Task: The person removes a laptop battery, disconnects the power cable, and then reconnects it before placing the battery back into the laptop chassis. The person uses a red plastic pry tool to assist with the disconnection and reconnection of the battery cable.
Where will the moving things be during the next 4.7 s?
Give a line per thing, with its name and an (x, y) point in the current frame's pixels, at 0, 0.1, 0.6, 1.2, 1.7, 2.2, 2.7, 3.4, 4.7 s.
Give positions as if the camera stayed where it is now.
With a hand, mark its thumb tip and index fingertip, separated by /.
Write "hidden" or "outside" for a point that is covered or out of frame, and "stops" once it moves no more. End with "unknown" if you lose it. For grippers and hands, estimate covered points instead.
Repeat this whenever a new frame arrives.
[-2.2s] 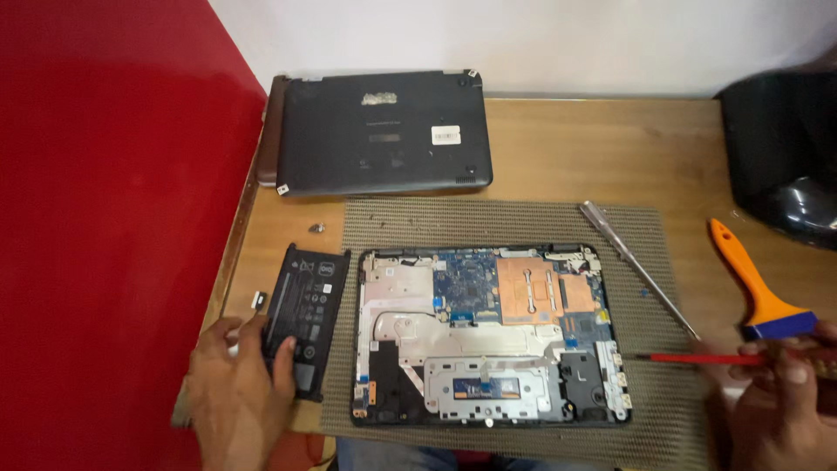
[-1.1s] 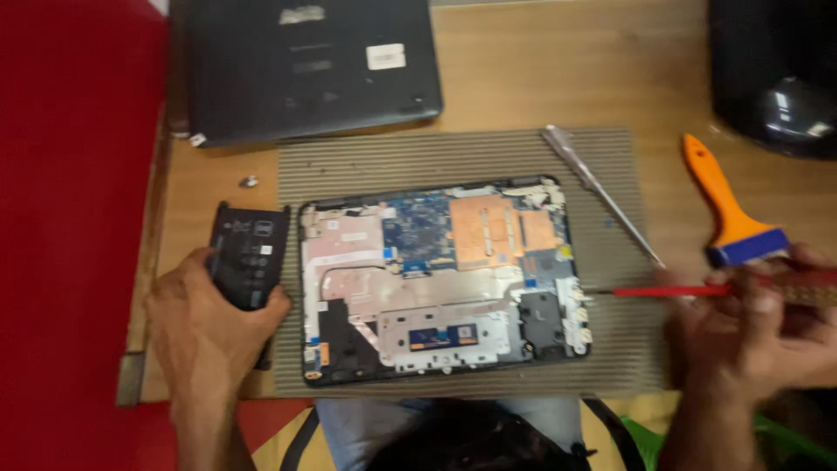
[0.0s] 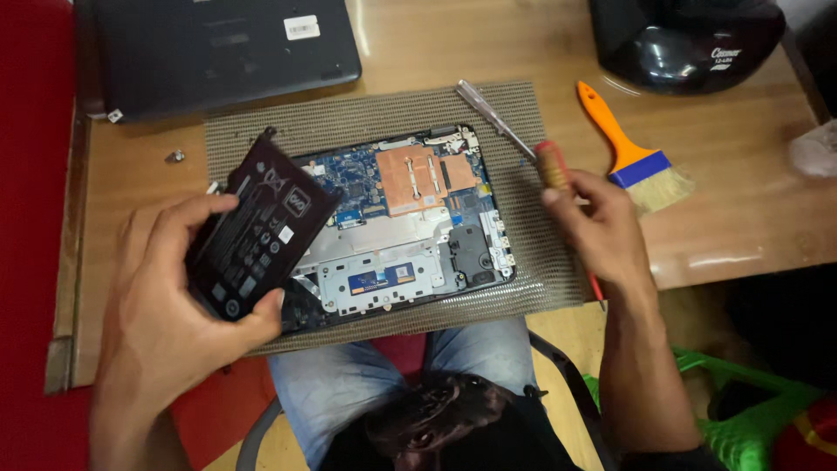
black Dell laptop battery: (255, 235) (270, 225) (279, 210) (328, 192) (413, 144) (393, 115) (374, 100) (270, 117) (400, 102)
red screwdriver: (572, 220) (555, 222) (537, 216) (527, 210) stops
left hand: (268, 300)/(231, 206) (278, 292)/(240, 200) (288, 279)/(242, 184) (338, 277)/(290, 141) (395, 199)/(425, 120) (295, 104)/(243, 1) (280, 90)/(243, 61) (196, 124)/(210, 133) (277, 75)/(270, 46)
right hand: (548, 192)/(543, 184) (525, 199)/(534, 178) (508, 200)/(529, 174) (557, 133)/(518, 98) (503, 145)/(493, 112) (504, 125)/(516, 119) (479, 117)/(485, 86) (503, 86)/(493, 73) (520, 73)/(526, 24)

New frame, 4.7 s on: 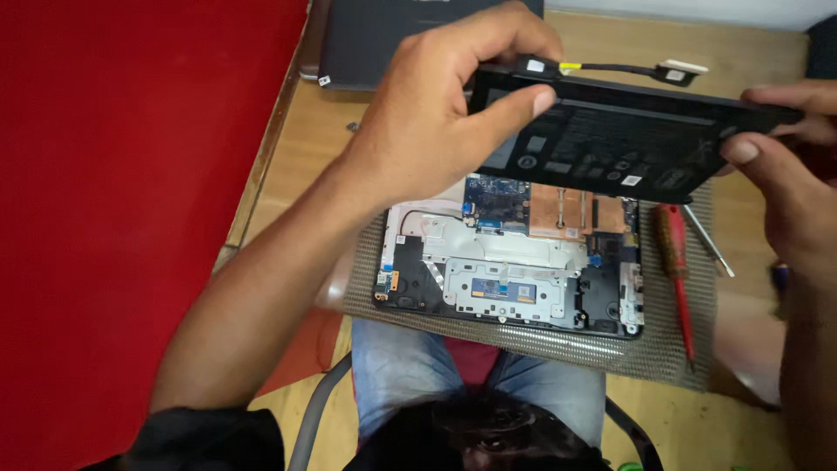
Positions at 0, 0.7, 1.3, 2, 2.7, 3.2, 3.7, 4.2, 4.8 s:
black Dell laptop battery: (608, 137) (505, 236) (503, 262) stops
left hand: (544, 93)/(552, 68) (458, 208)/(464, 179) (459, 233)/(469, 209) (462, 232)/(470, 207) (464, 236)/(473, 207) (465, 236)/(473, 208) (467, 236)/(472, 205) (466, 249)/(467, 214) (473, 267)/(473, 209)
right hand: (731, 138)/(756, 90) (580, 224)/(582, 188) (575, 260)/(574, 227) (572, 261)/(571, 229) (565, 259)/(571, 228) (567, 260)/(565, 228) (572, 264)/(566, 226) (564, 264)/(559, 228) (564, 275)/(564, 229)

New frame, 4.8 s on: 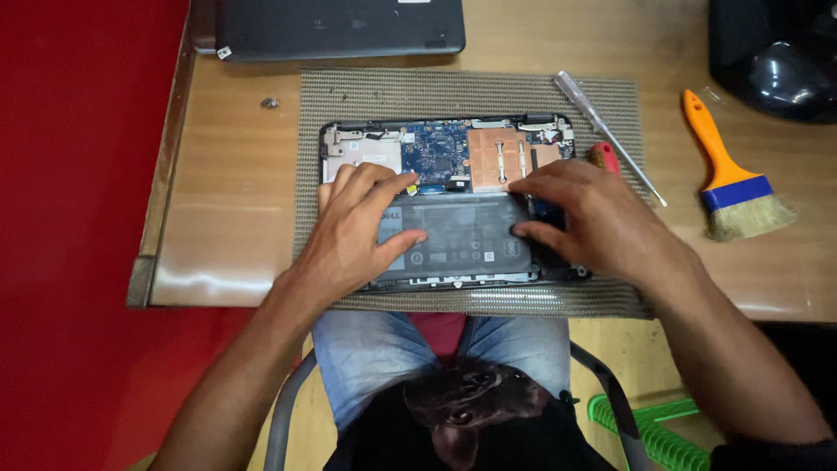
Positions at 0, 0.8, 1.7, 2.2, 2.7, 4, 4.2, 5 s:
left hand: (424, 240)/(414, 179) (416, 239)/(419, 187) (422, 189)/(418, 186) (401, 171)/(418, 159) (423, 192)/(426, 181) (420, 201)/(429, 192) (419, 183)/(429, 182) (440, 148)/(433, 142)
right hand: (515, 233)/(508, 186) (519, 234)/(519, 194) (507, 183)/(492, 150) (472, 165)/(460, 145) (460, 187)/(456, 166) (452, 227)/(446, 183) (447, 241)/(449, 188) (458, 174)/(453, 169)

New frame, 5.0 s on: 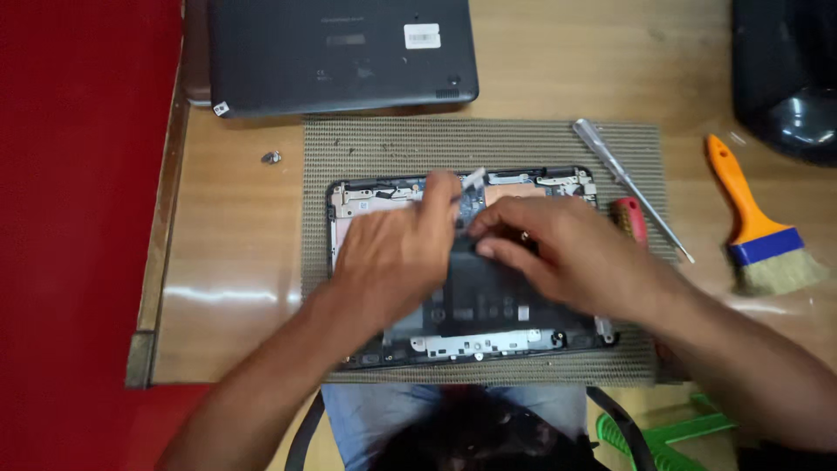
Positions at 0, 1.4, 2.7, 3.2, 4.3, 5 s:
black Dell laptop battery: (468, 285) (441, 123) stops
left hand: (457, 213)/(448, 204) (426, 177)/(437, 178) (440, 247)/(430, 247) (437, 238)/(421, 247) (440, 237)/(424, 247) (437, 245)/(429, 249)
right hand: (480, 249)/(473, 241) (445, 271)/(447, 249) (455, 265)/(455, 255) (451, 269)/(445, 247) (448, 268)/(447, 255) (448, 270)/(453, 258)

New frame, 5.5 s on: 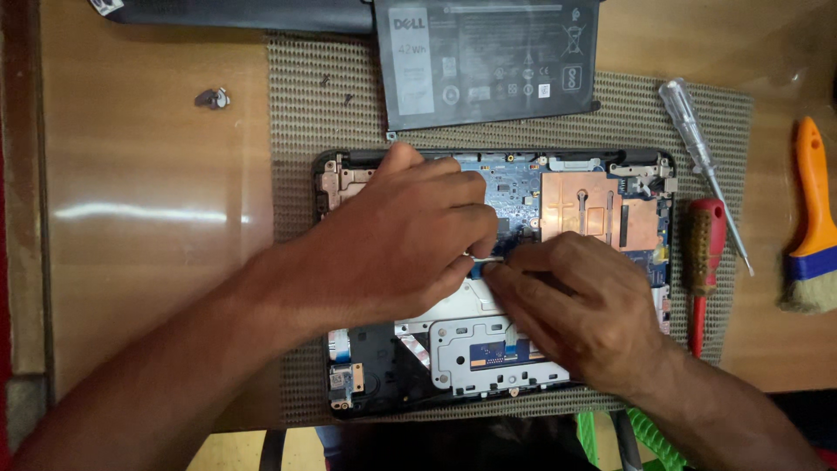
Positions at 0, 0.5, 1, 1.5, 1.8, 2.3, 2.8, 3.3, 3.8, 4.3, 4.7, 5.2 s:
left hand: (473, 252)/(468, 259) (476, 252)/(468, 259) (475, 255)/(467, 262) (481, 282)/(470, 257) (479, 281)/(473, 253) (474, 277)/(468, 256) (473, 273)/(472, 255) (487, 267)/(473, 260) (471, 240)/(457, 281) (482, 268)/(478, 259) (501, 251)/(483, 248) (496, 228)/(477, 265)
right hand: (488, 285)/(497, 272) (488, 285)/(493, 277) (490, 280)/(511, 267) (488, 288)/(519, 263) (504, 292)/(508, 276) (497, 295)/(505, 275) (502, 296)/(505, 273) (506, 287)/(503, 268) (497, 288)/(511, 267) (496, 288)/(512, 268) (502, 291)/(513, 277) (510, 293)/(516, 285)

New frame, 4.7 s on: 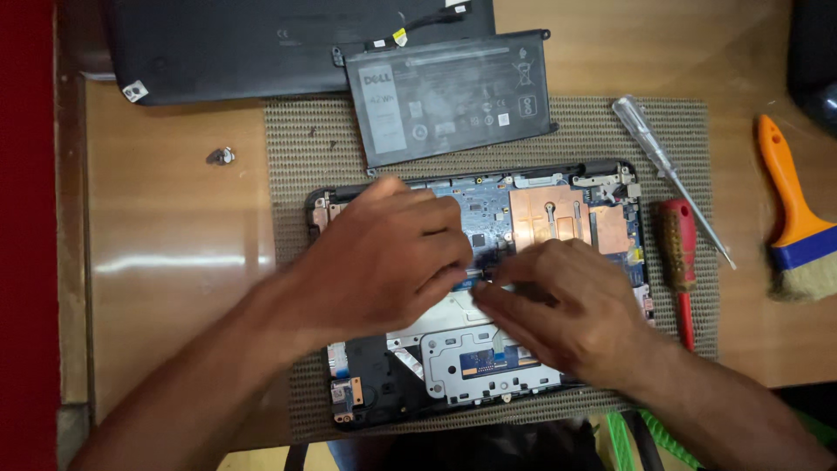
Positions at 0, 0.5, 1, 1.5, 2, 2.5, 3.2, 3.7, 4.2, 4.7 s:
left hand: (471, 266)/(456, 265) (462, 245)/(450, 280) (468, 262)/(454, 264) (461, 252)/(447, 275) (457, 253)/(439, 283) (454, 252)/(441, 282) (465, 293)/(445, 282) (456, 294)/(446, 272) stops
right hand: (476, 302)/(482, 287) (482, 303)/(486, 294) (467, 297)/(477, 286) (461, 296)/(470, 286) (457, 298)/(471, 290) (452, 298)/(469, 292) (452, 307)/(483, 282) (484, 300)/(494, 286) (480, 307)/(478, 287) (478, 306)/(471, 278)

